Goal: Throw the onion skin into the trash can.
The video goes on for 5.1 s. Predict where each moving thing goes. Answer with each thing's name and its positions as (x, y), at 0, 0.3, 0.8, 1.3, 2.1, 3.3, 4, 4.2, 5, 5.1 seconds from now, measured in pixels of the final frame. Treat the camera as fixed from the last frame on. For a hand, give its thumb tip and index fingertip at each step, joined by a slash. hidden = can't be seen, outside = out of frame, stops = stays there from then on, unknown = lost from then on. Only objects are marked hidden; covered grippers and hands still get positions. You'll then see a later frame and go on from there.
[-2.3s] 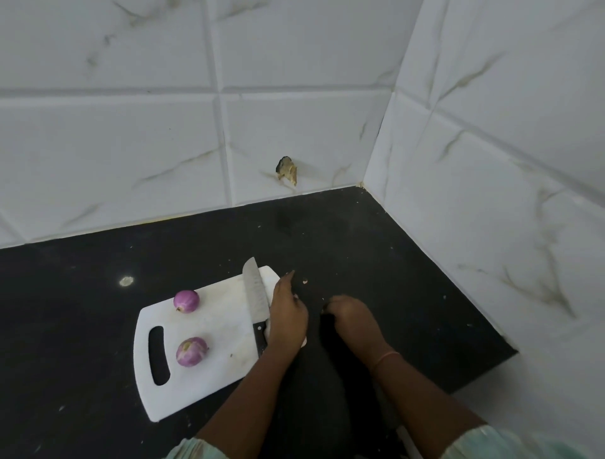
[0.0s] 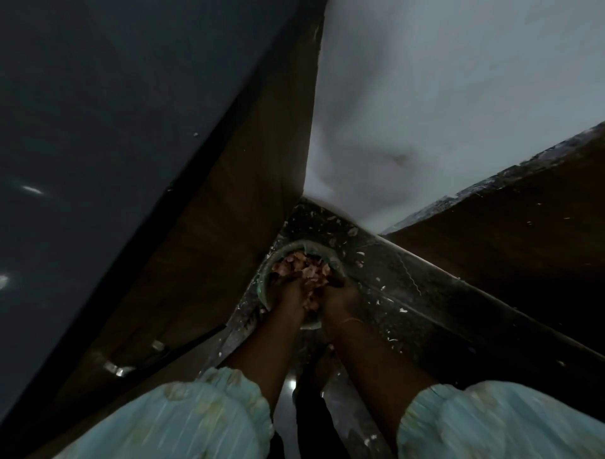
left hand: (305, 273)/(297, 277) (299, 276)/(291, 269) (313, 213)/(342, 211) outside outside outside outside outside outside outside
right hand: (318, 281)/(322, 274) (310, 282)/(318, 270) (376, 237)/(361, 229) outside outside outside outside outside outside outside

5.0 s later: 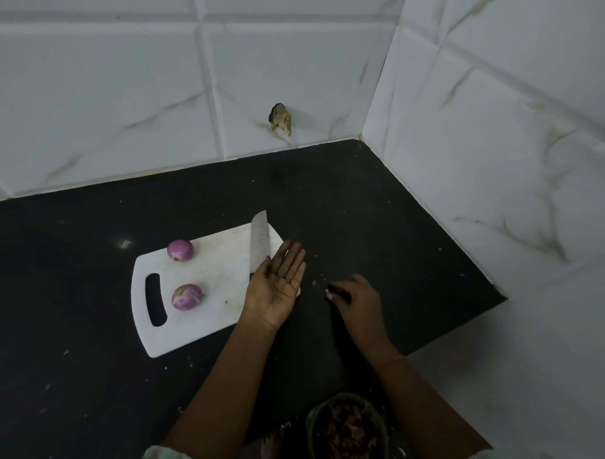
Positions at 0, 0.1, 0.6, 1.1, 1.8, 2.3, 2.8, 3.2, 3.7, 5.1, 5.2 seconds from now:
small onion skin scraps: hidden hidden hidden (295, 273) (280, 296) (320, 432) (357, 392) (374, 404) (378, 455) hidden hidden
left hand: (272, 260)/(295, 247) (273, 259)/(296, 248) (283, 258)/(305, 250) (289, 252)/(312, 243) (278, 268)/(303, 258) (340, 400)/(371, 413) (362, 371)/(374, 370) (386, 379)/(405, 388) (377, 434)/(391, 440) unknown
right hand: (328, 295)/(329, 286) (328, 292)/(327, 289) (329, 278)/(326, 275) (308, 259)/(310, 259) (322, 313)/(316, 276) (346, 346)/(337, 307) (377, 412)/(367, 370) (411, 399)/(409, 378) (411, 458)/(402, 445) unknown

